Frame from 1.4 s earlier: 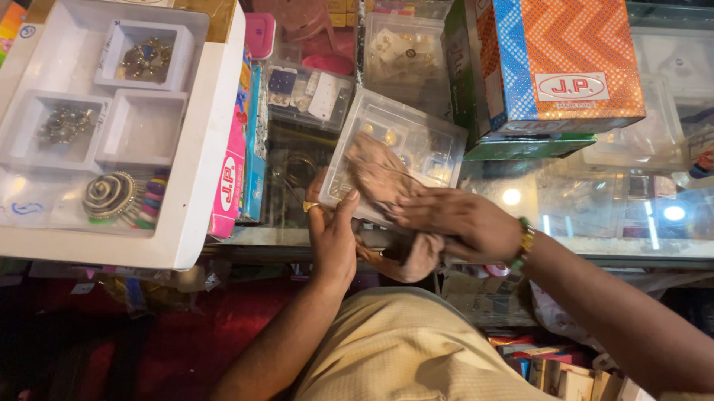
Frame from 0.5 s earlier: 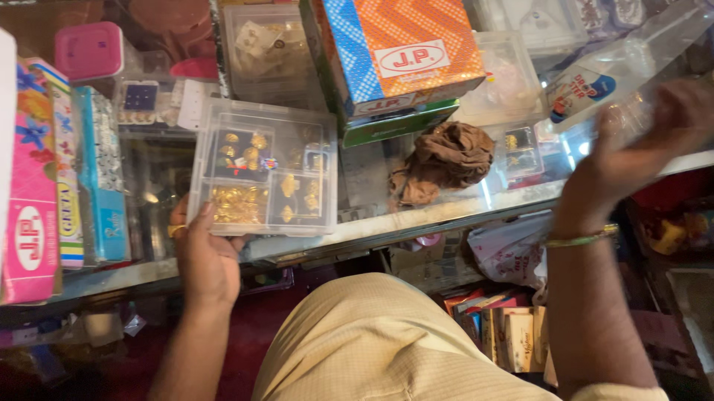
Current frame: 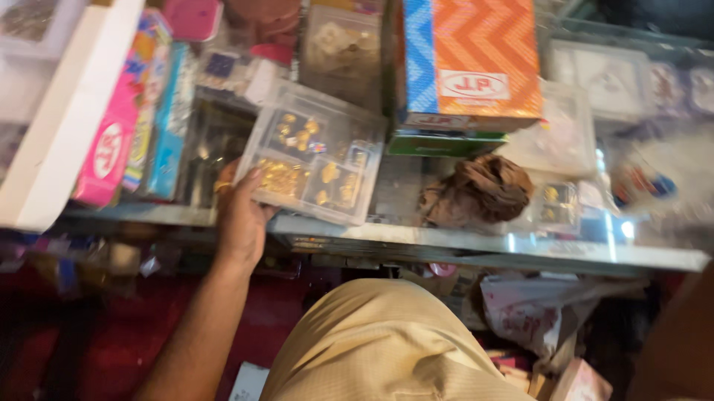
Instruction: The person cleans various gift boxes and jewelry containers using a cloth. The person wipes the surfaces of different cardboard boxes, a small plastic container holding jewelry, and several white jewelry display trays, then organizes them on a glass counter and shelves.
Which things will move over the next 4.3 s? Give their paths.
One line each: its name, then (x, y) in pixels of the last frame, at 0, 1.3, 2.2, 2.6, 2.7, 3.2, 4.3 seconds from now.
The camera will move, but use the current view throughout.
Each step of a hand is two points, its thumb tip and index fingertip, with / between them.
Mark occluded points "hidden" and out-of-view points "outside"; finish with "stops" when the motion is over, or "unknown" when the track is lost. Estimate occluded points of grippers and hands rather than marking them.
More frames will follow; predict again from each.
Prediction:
clear plastic box of gold jewelry: (315, 154) (295, 154) (294, 151) (299, 150) (299, 154) (320, 181) (319, 189)
brown cloth: (477, 192) (477, 192) (477, 192) (477, 192) (477, 192) (445, 209) (361, 144)
clear spray bottle with blue nozzle: (658, 178) (376, 282) (270, 137) (192, 30) stops
left hand: (255, 173)/(252, 157) (246, 179)/(241, 159) (246, 176)/(239, 157) (230, 172)/(243, 159) (239, 180)/(256, 170) (269, 231)/(269, 201) (300, 265)/(284, 193)
right hand: (694, 165)/(713, 121) (386, 273)/(372, 260) unknown

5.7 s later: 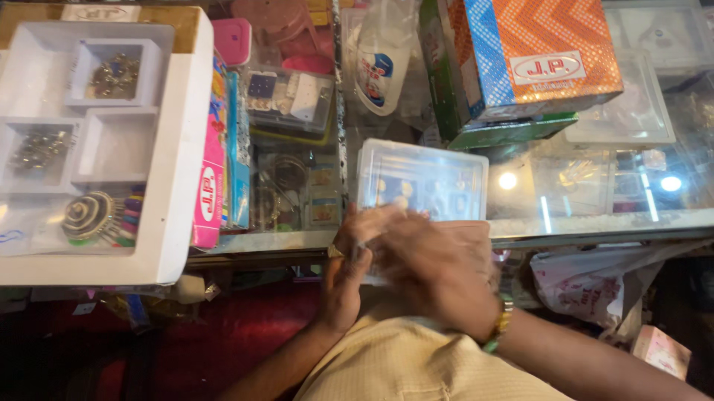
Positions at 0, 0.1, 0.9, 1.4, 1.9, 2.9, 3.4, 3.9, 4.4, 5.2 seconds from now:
clear plastic box of gold jewelry: (422, 198) (409, 183) (416, 201) (405, 204) (409, 206) (393, 218) (395, 195) (408, 216) (430, 191) (415, 210)
brown cloth: (407, 234) (410, 229) (422, 259) (438, 216) (451, 198) (372, 174) (438, 210) (369, 195) (385, 219) (424, 176)
left hand: (361, 256)/(360, 221) (356, 246)/(357, 225) (378, 251)/(354, 212) (358, 242)/(346, 212) (369, 242)/(350, 211) (352, 234)/(344, 205) (370, 234)/(344, 202) (371, 237)/(355, 214) (376, 238)/(363, 213) (373, 240)/(356, 216)
right hand: (400, 255)/(389, 220) (379, 246)/(365, 205) (456, 280)/(437, 261) (466, 246)/(442, 222) (458, 204)/(441, 175) (372, 187)/(365, 141) (457, 220)/(436, 199) (398, 217)/(371, 194) (411, 245)/(392, 217) (442, 189)/(427, 164)

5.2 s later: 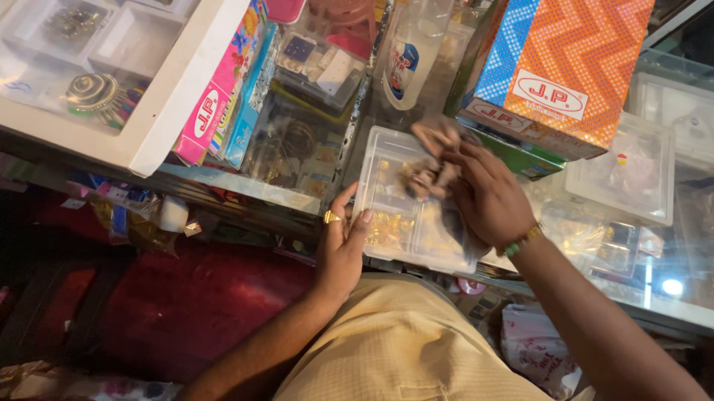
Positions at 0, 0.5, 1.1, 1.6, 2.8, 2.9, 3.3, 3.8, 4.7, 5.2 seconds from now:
clear plastic box of gold jewelry: (418, 202) (418, 187) (482, 174) hidden (381, 177) (426, 143) (361, 159) (365, 156) (383, 171) (376, 163)
brown cloth: (437, 162) (416, 196) (431, 202) (462, 184) (447, 138) (403, 176) (500, 200) (445, 120) (393, 229) (381, 219)
left hand: (368, 215)/(361, 188) (369, 220)/(353, 186) (400, 244)/(367, 178) (416, 237)/(392, 179) (375, 184)/(367, 167) (352, 181)/(346, 163) (307, 169)/(298, 143) (326, 165)/(313, 141) (327, 170)/(331, 157) (321, 177)/(312, 151)
right hand: (452, 189)/(446, 159) (436, 230)/(428, 204) (435, 229)/(457, 197) (448, 240)/(433, 211) (418, 196)/(426, 147) (393, 235)/(383, 197) (523, 210)/(511, 185) (426, 168)/(439, 120) (405, 260)/(381, 227) (398, 248)/(377, 208)

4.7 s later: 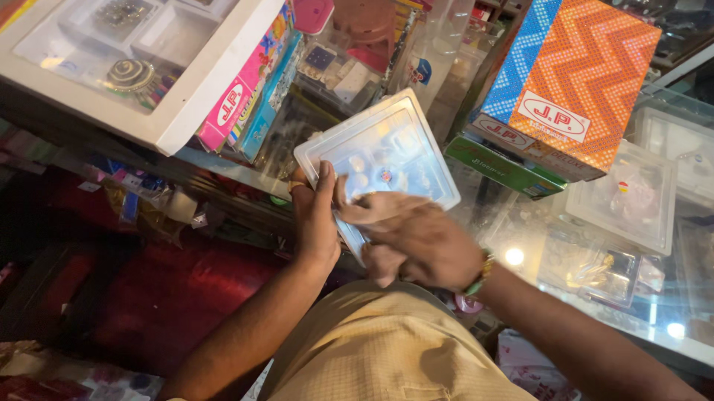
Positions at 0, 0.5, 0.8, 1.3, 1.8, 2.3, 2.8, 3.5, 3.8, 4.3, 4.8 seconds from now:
clear plastic box of gold jewelry: (377, 169) (371, 160) (373, 171) (357, 156) (355, 137) (356, 149) (410, 190) (343, 27) (381, 35) (312, 11) hidden
brown cloth: (385, 223) (374, 213) (399, 153) (450, 168) (493, 161) stops
left hand: (324, 166)/(329, 156) (318, 171)/(311, 148) (335, 164)/(324, 143) (311, 159)/(300, 147) (300, 168)/(282, 147) (259, 261)/(172, 185) (348, 217)/(363, 199) (368, 75)/(391, 26) (396, 80)/(412, 52) (320, 30)/(313, 3) (231, 92)/(217, 31)
right hand: (396, 254)/(374, 221) (390, 243)/(371, 204) (402, 202)/(389, 158) (452, 200)/(436, 207) (434, 188)/(423, 152) (475, 138)/(437, 127) (540, 105)/(488, 106) (413, 71)/(416, 18) (446, 65)/(453, 12) (383, 97)/(380, 44) (278, 185)/(234, 87)

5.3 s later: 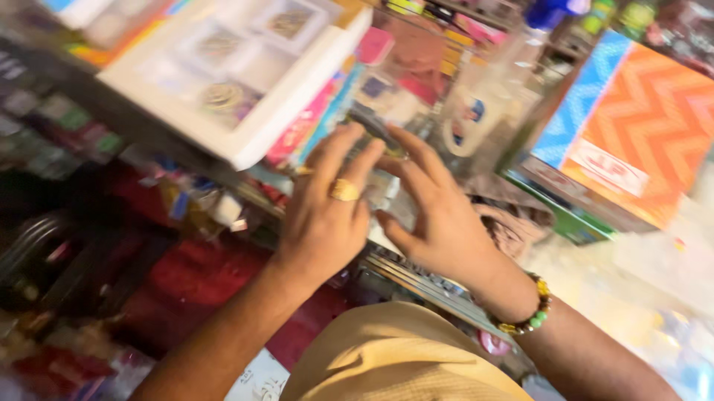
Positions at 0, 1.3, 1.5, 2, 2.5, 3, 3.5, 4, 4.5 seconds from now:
brown cloth: (508, 221) (425, 199) (535, 254) (518, 292) (637, 323) (658, 320) (629, 340) (548, 335) (537, 340)
white jewelry display box with clear window: (240, 65) (139, 92) (302, 182) (486, 291) (558, 324) (579, 343) (528, 321) (499, 293) (504, 300)
left hand: (358, 193)/(374, 141) (154, 200)/(103, 155) (216, 286)/(189, 223) (414, 277)/(419, 250) (510, 310)/(512, 281) (521, 322)/(526, 291) (471, 304)/(476, 282) (446, 285)/(451, 266) (454, 295)/(457, 279)
right hand: (380, 226)/(372, 164) (449, 206)/(445, 201) (547, 247)/(528, 238) (536, 311)/(546, 293) (632, 314)/(658, 293) (629, 325)/(645, 303) (604, 366)/(636, 346) (563, 383)/(575, 363) (564, 380)/(566, 362)

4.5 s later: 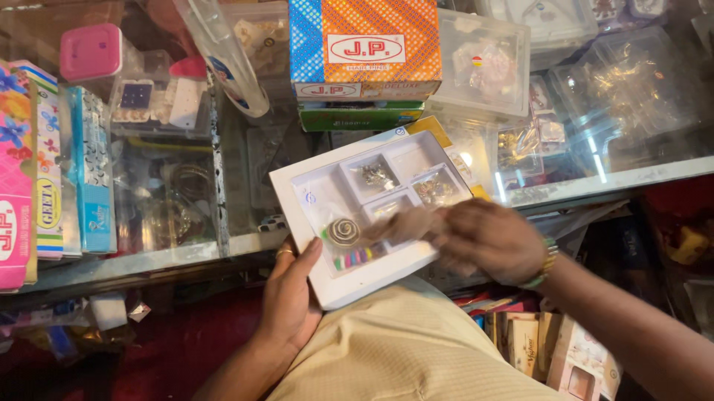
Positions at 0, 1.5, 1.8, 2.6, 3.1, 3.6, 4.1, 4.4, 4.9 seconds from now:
brown cloth: (413, 228) (156, 313) (234, 182) (300, 155) (337, 148) (385, 179) stops
white jewelry display box with clear window: (377, 212) (266, 238) (253, 252) (323, 196) (350, 187) (357, 187) stops
orange and blue J.P. box: (365, 47) (365, 47) (365, 47) (365, 47) (365, 47) outside (458, 3) (503, 0) (613, 43)
green cardboard box: (360, 116) (360, 116) (360, 116) (360, 116) (360, 116) (387, 59) (454, 82) (482, 86) (547, 129)
square translucent container with sticker: (480, 65) (480, 65) (480, 65) (480, 65) (480, 65) (480, 65) outside outside (659, 16)
left hand: (318, 243)/(321, 225) (199, 325)/(190, 303) (193, 320)/(183, 296) (251, 225)/(254, 212) (294, 210)/(259, 175) (418, 43)/(335, 14) outside outside (570, 16)/(570, 25)
right hand: (441, 247)/(429, 234) (213, 325)/(161, 310) (251, 221)/(228, 196) (331, 193)/(311, 166) (374, 190)/(356, 158) (541, 105)/(581, 63) (545, 26)/outside (589, 10)/(577, 2) (701, 87)/(707, 69)

